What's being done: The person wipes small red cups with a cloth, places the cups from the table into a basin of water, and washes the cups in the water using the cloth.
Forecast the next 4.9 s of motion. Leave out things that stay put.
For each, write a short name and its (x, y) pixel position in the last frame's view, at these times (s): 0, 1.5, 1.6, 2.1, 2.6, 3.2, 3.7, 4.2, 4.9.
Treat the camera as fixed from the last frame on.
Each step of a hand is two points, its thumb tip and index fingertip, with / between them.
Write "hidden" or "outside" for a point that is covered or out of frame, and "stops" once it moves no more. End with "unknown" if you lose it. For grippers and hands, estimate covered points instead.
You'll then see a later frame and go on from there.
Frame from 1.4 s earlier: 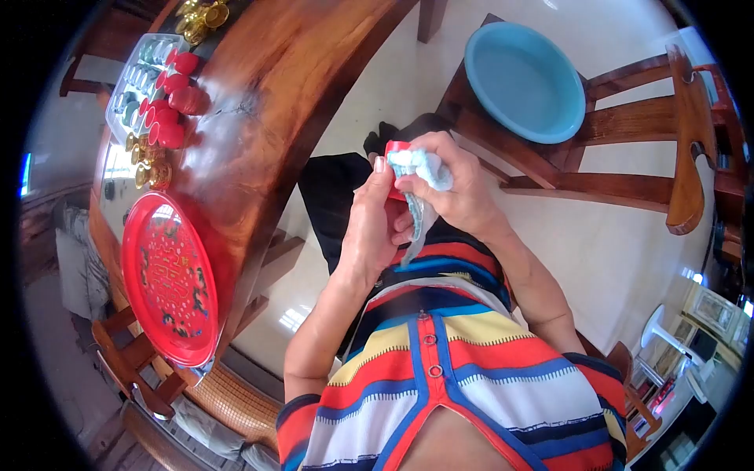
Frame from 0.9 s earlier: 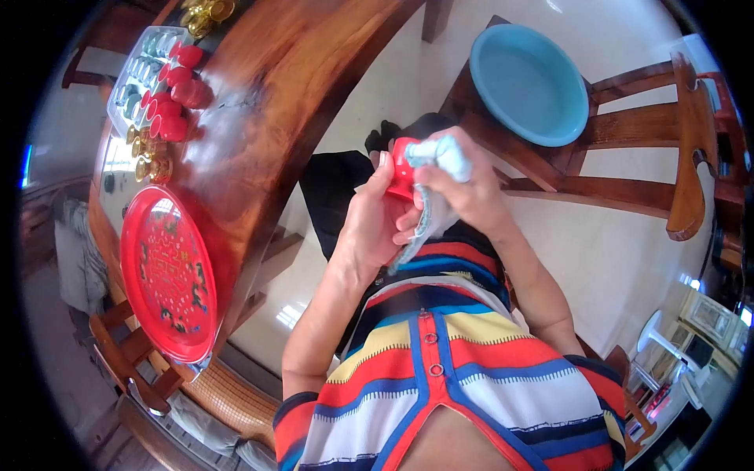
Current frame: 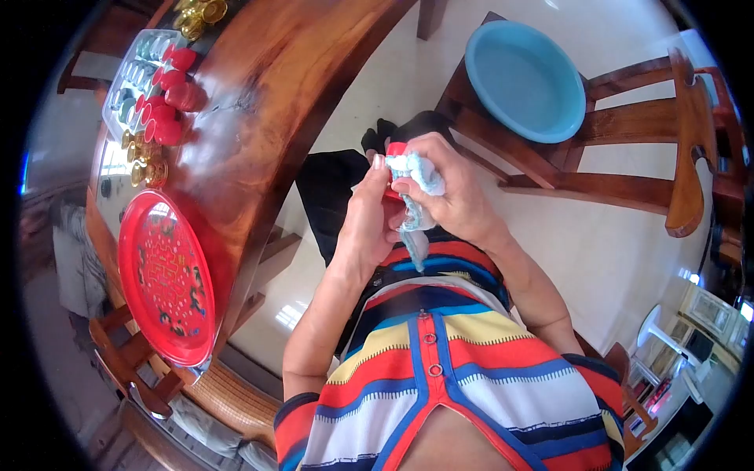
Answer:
light blue-white cloth: (415, 188) (436, 161) (445, 161) (443, 193) (453, 157) (446, 179) (459, 196) (500, 162) (504, 152)
small red cup: (395, 165) (404, 172) (415, 182) (400, 170) (372, 171) (316, 205) (207, 124) (364, 33) (364, 30)
left hand: (378, 157)/(407, 176) (378, 161)/(412, 193) (384, 163)/(419, 195) (394, 157)/(411, 142) (404, 190)/(389, 146) (396, 192)/(373, 152) (256, 107)/(226, 90) (365, 46)/(331, 23) (363, 39)/(328, 21)
right hand: (398, 185)/(410, 158) (420, 145)/(431, 139) (433, 130)/(435, 129) (425, 176)/(420, 151) (460, 134)/(473, 89) (455, 146)/(448, 130) (479, 154)/(467, 149) (529, 132)/(516, 130) (523, 131)/(517, 128)

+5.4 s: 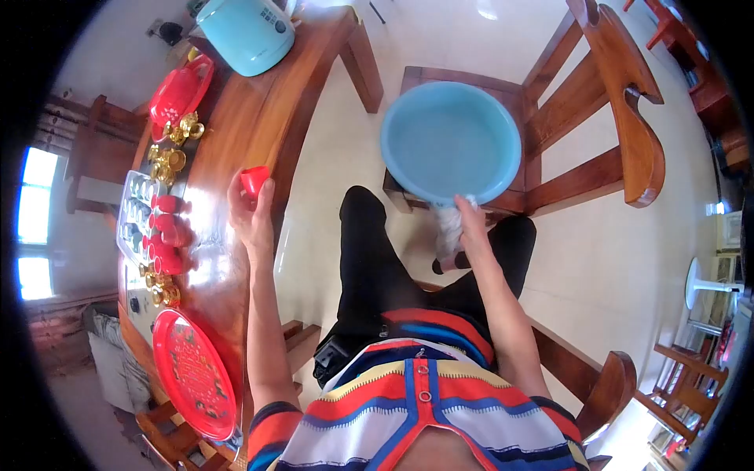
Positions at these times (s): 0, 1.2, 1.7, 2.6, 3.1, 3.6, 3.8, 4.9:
light blue-white cloth: (450, 227) (452, 238) (448, 233) (452, 236) (459, 257) (454, 274) (446, 264) (457, 230)
small red cup: (253, 183) (432, 164) (436, 191) stops
blue plastic basin: (450, 144) (452, 149) (449, 150) (449, 155) (449, 174) (446, 172) stops
wooden chair: (540, 135) (540, 135) (540, 135) (536, 135) (522, 131) (515, 137) stops
left hand: (267, 181)/(245, 172) (436, 173)/(426, 160) (380, 138)/(377, 136) (391, 175)/(396, 174) (393, 196)/(392, 194) (371, 207)/(366, 204) (341, 210)/(338, 201) (171, 193)/(151, 196)
right hand: (458, 196)/(454, 193) (459, 201)/(458, 202) (457, 204)/(452, 206) (461, 209)/(456, 211) (465, 231)/(462, 229) (456, 238)/(454, 247) (457, 211)/(455, 223) (472, 190)/(468, 202)

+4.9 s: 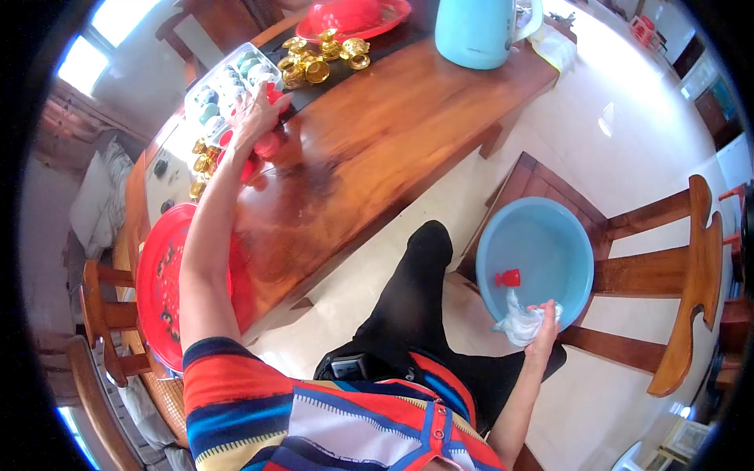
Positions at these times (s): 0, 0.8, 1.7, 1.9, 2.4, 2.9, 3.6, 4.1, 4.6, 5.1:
bunch of small red cups: (271, 100) (263, 97) (519, 250) (519, 269) (515, 258) stops
bunch of small red cups: (254, 154) (254, 154) (254, 154) (254, 154) (254, 154) (254, 154) (273, 148) (282, 145) (288, 141) (321, 133)
left hand: (292, 98)/(265, 83) (278, 95)/(255, 86) (524, 281)/(535, 258) (511, 278)/(524, 262) (503, 269)/(514, 259) (260, 133)/(235, 117) (291, 142)/(270, 128) (297, 151)/(286, 130) (302, 144)/(295, 125) (339, 138)/(339, 93)

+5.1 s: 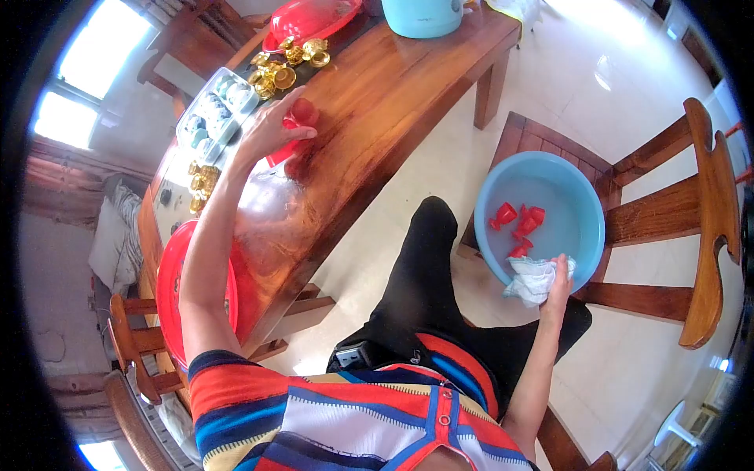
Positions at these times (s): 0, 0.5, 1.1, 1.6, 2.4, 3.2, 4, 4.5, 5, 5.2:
light blue-white cloth: (534, 279) (533, 279) (533, 278) (532, 279) (560, 273) (558, 257) (535, 256) (558, 269) stops
bunch of small red cups: (293, 131) (303, 122) (308, 116) (344, 104) (531, 233) hidden hidden hidden hidden hidden
left hand: (309, 131)/(301, 91) (320, 120)/(310, 95) (318, 120)/(332, 93) (358, 104)/(365, 70) (526, 246)/(528, 221) (524, 278)/(512, 276) (528, 239)/(539, 235) (521, 238)/(530, 230) (523, 246)/(535, 230) (527, 250)/(537, 226)
right hand: (565, 256)/(554, 261) (564, 255)/(554, 260) (564, 255)/(555, 261) (563, 259)/(554, 257) (604, 265)/(593, 261) (558, 254)/(565, 255) (531, 249)/(536, 248) (532, 246)/(534, 246) (532, 244)/(531, 242) (531, 243)/(529, 242)

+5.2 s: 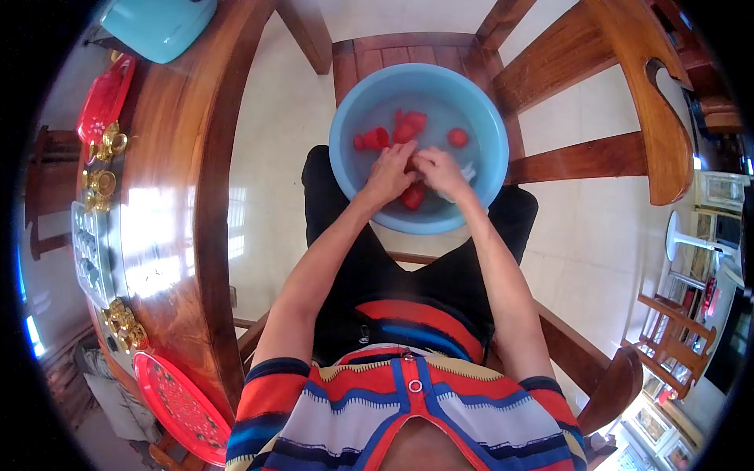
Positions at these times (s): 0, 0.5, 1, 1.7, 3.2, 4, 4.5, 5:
small red cup: (412, 164) (404, 161) (407, 147) (403, 151) (398, 154) (406, 164) (409, 157) (411, 158)
left hand: (417, 173)/(414, 143) (409, 163)/(409, 141) (404, 135)/(411, 139) (399, 140)/(401, 142) (394, 138)/(397, 130) (407, 147)/(412, 148) (414, 154)/(414, 140) (412, 152)/(416, 144)
right hand: (418, 163)/(417, 161) (438, 151)/(437, 149) (417, 152)/(414, 145) (413, 151)/(410, 151) (428, 167)/(430, 160) (413, 158)/(406, 154) (420, 150)/(407, 152) (418, 152)/(407, 157)

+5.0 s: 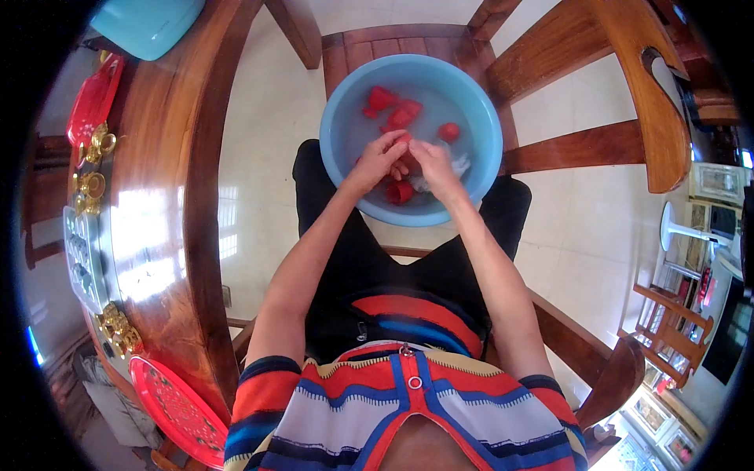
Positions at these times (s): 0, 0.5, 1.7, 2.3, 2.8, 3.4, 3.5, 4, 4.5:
light blue-white cloth: (454, 166) (454, 166) (454, 166) (454, 166) (441, 164) (433, 161) (429, 161) (428, 160) (433, 181)
small red cup: (404, 150) (394, 141) (385, 140) (396, 146) (395, 144) (402, 149) (400, 150) (401, 152) (406, 155)
left hand: (405, 143)/(408, 135) (396, 147)/(390, 123) (399, 147)/(387, 125) (405, 157)/(397, 136) (403, 150)/(391, 127) (411, 162)/(406, 136) (411, 161)/(407, 133) (406, 140)/(412, 139) (418, 161)/(418, 147)
right hand: (411, 143)/(399, 148) (421, 131)/(408, 127) (428, 147)/(426, 144) (422, 142)/(421, 137) (436, 176)/(433, 172) (437, 144)/(435, 145) (431, 150)/(430, 149) (411, 171)/(420, 144) (427, 156)/(425, 145)

